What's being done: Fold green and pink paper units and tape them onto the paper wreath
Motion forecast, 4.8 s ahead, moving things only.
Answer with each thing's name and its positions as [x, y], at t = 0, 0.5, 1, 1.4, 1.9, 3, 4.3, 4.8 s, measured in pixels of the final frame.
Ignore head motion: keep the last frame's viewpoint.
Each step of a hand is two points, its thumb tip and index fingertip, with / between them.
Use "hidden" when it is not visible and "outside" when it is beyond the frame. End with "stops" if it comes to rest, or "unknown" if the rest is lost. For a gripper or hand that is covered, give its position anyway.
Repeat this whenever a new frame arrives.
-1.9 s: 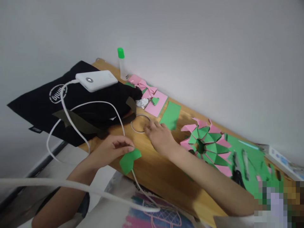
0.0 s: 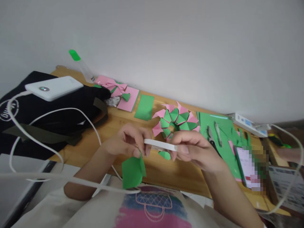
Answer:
folded green paper unit: [133, 171] [133, 175] [149, 164] [153, 162] [159, 163] [163, 165] [153, 151] [143, 155]
thin roll of white tape: [161, 146] [162, 146] [156, 139] [152, 142] [156, 142] [158, 151] [149, 127] [137, 130]
black-handled scissors: [212, 141] [212, 141] [212, 141] [212, 141] [212, 141] [212, 141] [240, 151] [196, 158]
left hand: [143, 157]/[141, 160] [146, 170]/[146, 170] [160, 152]/[160, 155] [163, 151]/[163, 155] [165, 153]/[167, 154] [169, 150]/[170, 151] [159, 138]/[164, 136] [156, 144]/[158, 146]
right hand: [176, 148]/[172, 158] [175, 143]/[175, 160] [174, 141]/[168, 131] [170, 139]/[165, 139] [171, 136]/[161, 132] [172, 147]/[169, 120] [265, 171]/[220, 164] [203, 183]/[190, 164]

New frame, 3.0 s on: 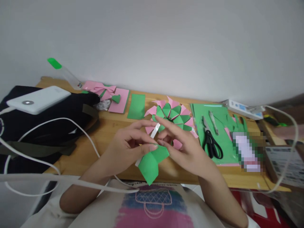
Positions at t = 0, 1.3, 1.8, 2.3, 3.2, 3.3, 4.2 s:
folded green paper unit: [152, 162] [136, 151] [124, 156] [126, 163] [124, 163] [125, 163] [102, 145]
thin roll of white tape: [146, 149] [128, 126] [112, 131] [112, 137] [112, 137] [113, 137] [103, 120]
black-handled scissors: [209, 139] [228, 136] [186, 149] [188, 150] [191, 151] [191, 151] [219, 142]
short white tape strip: hidden hidden hidden hidden [143, 114] [143, 114] [110, 120]
left hand: [157, 147]/[158, 148] [142, 136]/[145, 133] [137, 143]/[138, 145] [141, 150]/[141, 154] [139, 151]/[139, 151] [139, 151]/[139, 150] [111, 136]/[113, 138]
right hand: [161, 143]/[154, 116] [254, 153]/[214, 152] [197, 174]/[185, 157] unknown

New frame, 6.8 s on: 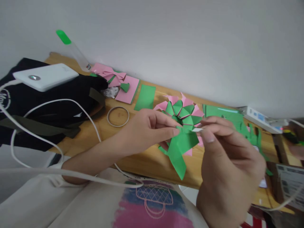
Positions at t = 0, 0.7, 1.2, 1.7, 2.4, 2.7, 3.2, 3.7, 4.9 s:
folded green paper unit: [180, 148] [183, 148] [182, 151] [181, 150] [180, 146] [179, 145] [178, 144] [179, 142] [174, 146]
short white tape strip: [198, 130] [192, 130] [185, 135] [183, 133] [180, 131] [179, 130] [179, 130] [178, 128] [181, 131]
left hand: [180, 132]/[184, 135] [182, 134]/[185, 135] [181, 135]/[184, 135] [180, 133]/[185, 134] [178, 131]/[182, 132] [177, 129]/[179, 129] [176, 129]/[179, 130] [176, 127]/[177, 127] [179, 130]/[175, 140]
right hand: [202, 131]/[204, 130] [192, 137]/[200, 128] [188, 137]/[188, 134] [185, 137]/[187, 133] [186, 137]/[186, 131] [185, 138]/[184, 129] [186, 139]/[185, 129] [186, 139]/[184, 128] [183, 132]/[183, 133]

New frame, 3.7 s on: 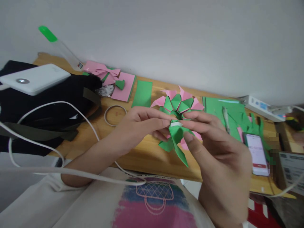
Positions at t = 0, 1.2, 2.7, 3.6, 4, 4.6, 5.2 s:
folded green paper unit: [177, 139] [173, 144] [178, 150] [188, 156] [178, 147] [178, 140] [178, 138]
short white tape strip: [176, 124] [179, 127] [181, 128] [176, 138] [176, 134] hidden hidden
left hand: [173, 124]/[175, 123] [177, 126]/[174, 137] [177, 129]/[176, 138] [175, 137]/[178, 148] [170, 132]/[171, 147] [172, 132]/[159, 148] [173, 134]/[160, 151]
right hand: [185, 135]/[182, 124] [181, 128]/[181, 129] [186, 131]/[186, 130] [182, 134]/[183, 131] [177, 140]/[180, 150] [178, 138]/[179, 145] [180, 142]/[181, 148]

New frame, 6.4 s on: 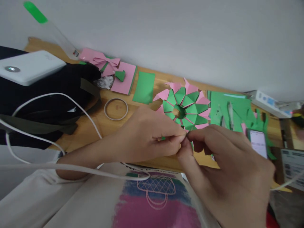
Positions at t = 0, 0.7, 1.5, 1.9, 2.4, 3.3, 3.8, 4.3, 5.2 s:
folded green paper unit: [186, 136] [186, 134] [182, 143] [140, 138] [115, 137] [105, 137] [100, 137] [127, 142] [170, 160]
short white tape strip: hidden hidden [188, 135] [162, 115] [105, 73] hidden hidden hidden hidden
left hand: [178, 132]/[169, 147] [177, 132]/[168, 146] [172, 131]/[166, 145] [133, 126]/[132, 135] [106, 129]/[108, 137] [95, 129]/[97, 138] [89, 126]/[93, 136] [111, 124]/[114, 136] [166, 129]/[165, 135]
right hand: [186, 139]/[187, 148] [187, 141]/[188, 147] [193, 142]/[192, 151] [167, 116]/[170, 127] [102, 76]/[107, 75] [93, 77]/[97, 74] [90, 72]/[95, 81] [122, 119]/[123, 120] [171, 138]/[167, 140]

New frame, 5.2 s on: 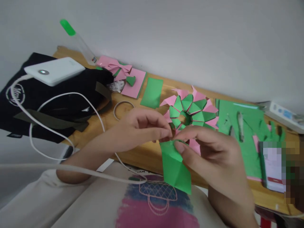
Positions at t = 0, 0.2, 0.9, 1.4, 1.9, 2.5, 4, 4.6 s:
folded green paper unit: [175, 165] [175, 162] [178, 162] [178, 160] [169, 138] [159, 154] [162, 174] [158, 174]
left hand: [172, 133]/[170, 139] [174, 135]/[172, 139] [176, 139]/[174, 143] [176, 139]/[178, 137] [164, 140]/[164, 143] [158, 148]/[164, 143] [163, 178]/[159, 175] [157, 177]/[155, 177]
right hand: [176, 143]/[173, 144] [178, 146]/[176, 148] [182, 145]/[181, 147] [180, 142]/[180, 143] [180, 140]/[181, 138] [170, 165]/[164, 157] [166, 182]/[167, 176] [160, 193]/[166, 178]

